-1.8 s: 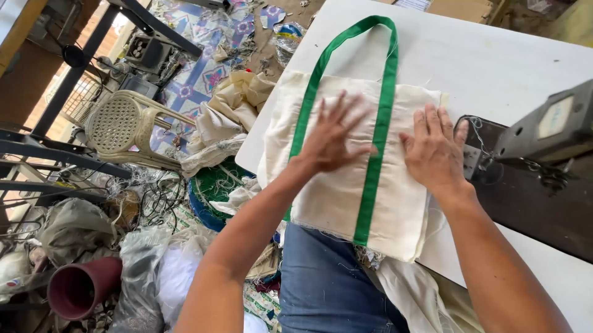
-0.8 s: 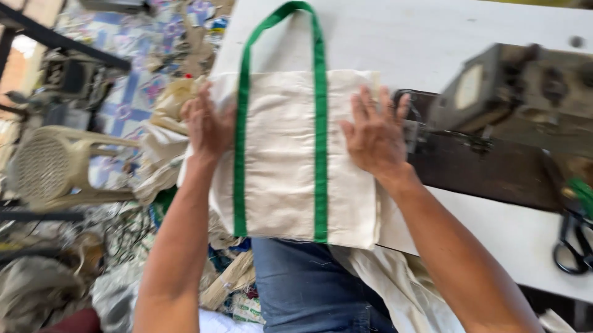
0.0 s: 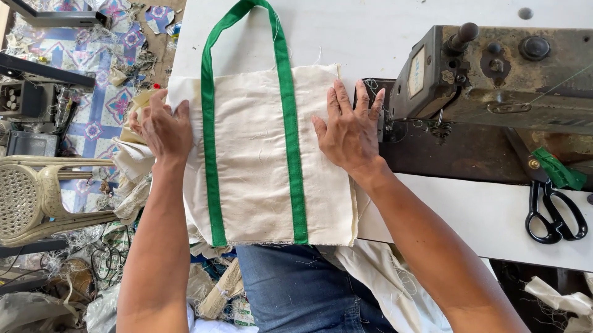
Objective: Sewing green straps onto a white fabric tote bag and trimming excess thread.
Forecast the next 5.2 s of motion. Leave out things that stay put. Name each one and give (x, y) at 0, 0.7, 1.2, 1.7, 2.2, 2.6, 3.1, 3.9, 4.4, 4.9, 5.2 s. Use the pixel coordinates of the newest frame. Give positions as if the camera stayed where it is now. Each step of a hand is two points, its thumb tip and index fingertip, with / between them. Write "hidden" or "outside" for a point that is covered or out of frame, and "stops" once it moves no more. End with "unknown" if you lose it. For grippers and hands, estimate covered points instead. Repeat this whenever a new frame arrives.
white tote bag with green straps: (263, 157) (270, 164) (243, 134) (251, 141) (252, 135) (248, 137) stops
left hand: (184, 103)/(167, 92) (302, 129)/(288, 90) (290, 119)/(275, 79) (324, 164)/(312, 118) (324, 164)/(304, 117) (326, 168)/(303, 117) (325, 167)/(313, 121) (329, 167)/(319, 124) (329, 169)/(322, 124) (329, 169)/(318, 123) (329, 169)/(316, 122)
right hand: (313, 118)/(332, 91) (313, 122)/(333, 90) (342, 189)/(341, 171) (344, 232)/(347, 193) (329, 142)/(334, 141) (325, 134)/(329, 120) (321, 129)/(329, 109) (330, 153)/(334, 144) (326, 145)/(337, 144) (325, 138)/(332, 142) (324, 138)/(329, 141)

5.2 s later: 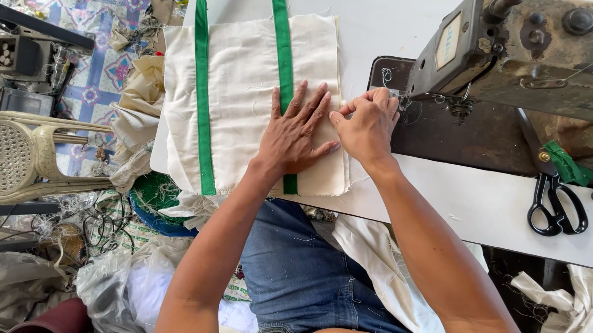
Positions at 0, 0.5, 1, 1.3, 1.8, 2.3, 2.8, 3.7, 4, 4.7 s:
white tote bag with green straps: (256, 107) (255, 108) (263, 114) (269, 112) (269, 115) (270, 111) (262, 107) stops
left hand: (339, 144)/(329, 95) (339, 145)/(329, 93) (236, 103)/(206, 78) (179, 124)/(170, 134) (180, 120)/(179, 123) (219, 146)/(209, 122) (186, 139)/(168, 116) (184, 137)/(164, 117) (184, 137)/(163, 117) (340, 127)/(340, 94)
right hand: (336, 113)/(341, 116) (338, 109)/(342, 112) (343, 109)/(354, 110) (343, 110)/(349, 115) (341, 110)/(350, 115) (341, 109)/(349, 114) (342, 111)/(351, 112) (347, 106)/(347, 114) (345, 109)/(356, 108) (345, 111)/(358, 106)

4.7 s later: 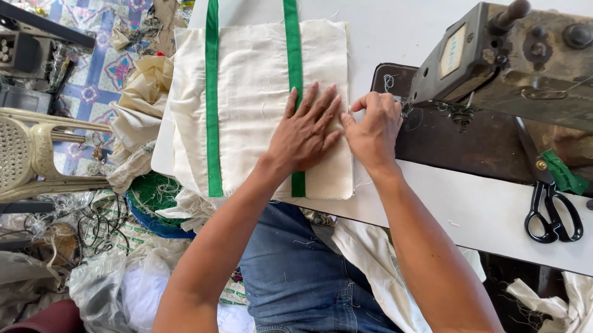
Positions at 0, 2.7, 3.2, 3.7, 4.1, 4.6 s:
right hand: (345, 117)/(358, 113) (340, 235)/(348, 202) (336, 232)/(350, 198) (335, 238)/(348, 201) (336, 242)/(348, 202) (336, 236)/(346, 202)

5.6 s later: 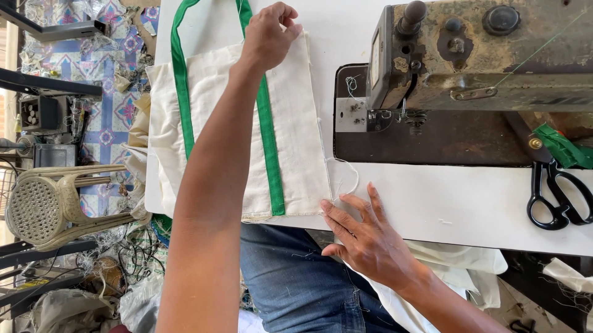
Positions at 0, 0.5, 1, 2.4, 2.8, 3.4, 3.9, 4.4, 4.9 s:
white tote bag with green straps: (235, 128) (237, 126) (238, 125) (210, 174) stops
white fabric scrap: hidden hidden hidden (167, 216) (167, 216) (172, 266) outside outside outside
left hand: (298, 30)/(295, 23) (291, 39)/(285, 39) (291, 37)/(288, 33) (219, 223)/(217, 220) (250, 201)/(252, 200) (200, 264)/(203, 265) outside/(106, 332) outside outside
right hand: (317, 251)/(324, 216) (318, 251)/(326, 215) (318, 250)/(327, 214) (426, 150)/(443, 134) unknown

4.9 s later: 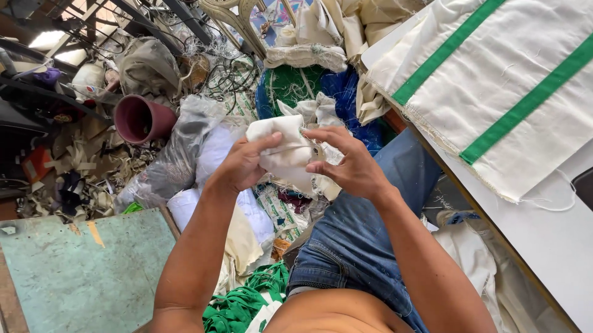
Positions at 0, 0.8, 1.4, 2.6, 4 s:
white fabric scrap: (285, 150) (319, 147) (302, 139) (303, 142) (319, 141)
left hand: (279, 137)/(282, 131) (288, 129)/(290, 145) (267, 124)/(262, 141) (268, 145)/(254, 109) (282, 146)/(270, 147)
right hand: (306, 167)/(303, 129) (322, 154)/(310, 128) (309, 140)/(308, 132) (365, 123)/(354, 108) (317, 141)/(298, 140)

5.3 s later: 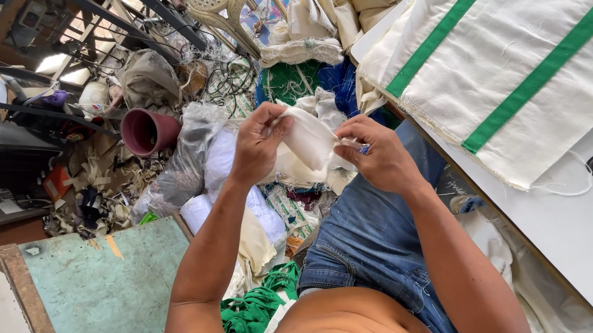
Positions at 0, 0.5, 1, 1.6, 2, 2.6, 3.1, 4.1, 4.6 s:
white fabric scrap: (306, 143) (289, 143) (315, 140) (319, 148) (319, 150) (328, 160) (321, 140) (321, 167) (547, 178)
left hand: (288, 119)/(292, 116) (268, 134)/(267, 132) (309, 151)/(325, 117) (320, 163)/(323, 122) (319, 158)/(318, 161) (334, 165)/(333, 150) (293, 137)/(292, 136) (312, 127)/(314, 118) outside
right hand: (334, 148)/(330, 141) (332, 147)/(330, 144) (332, 154)/(317, 161) (335, 148)/(339, 130) (328, 161)/(326, 136) (337, 157)/(334, 146) (341, 152)/(356, 116) (334, 181)/(335, 167) outside

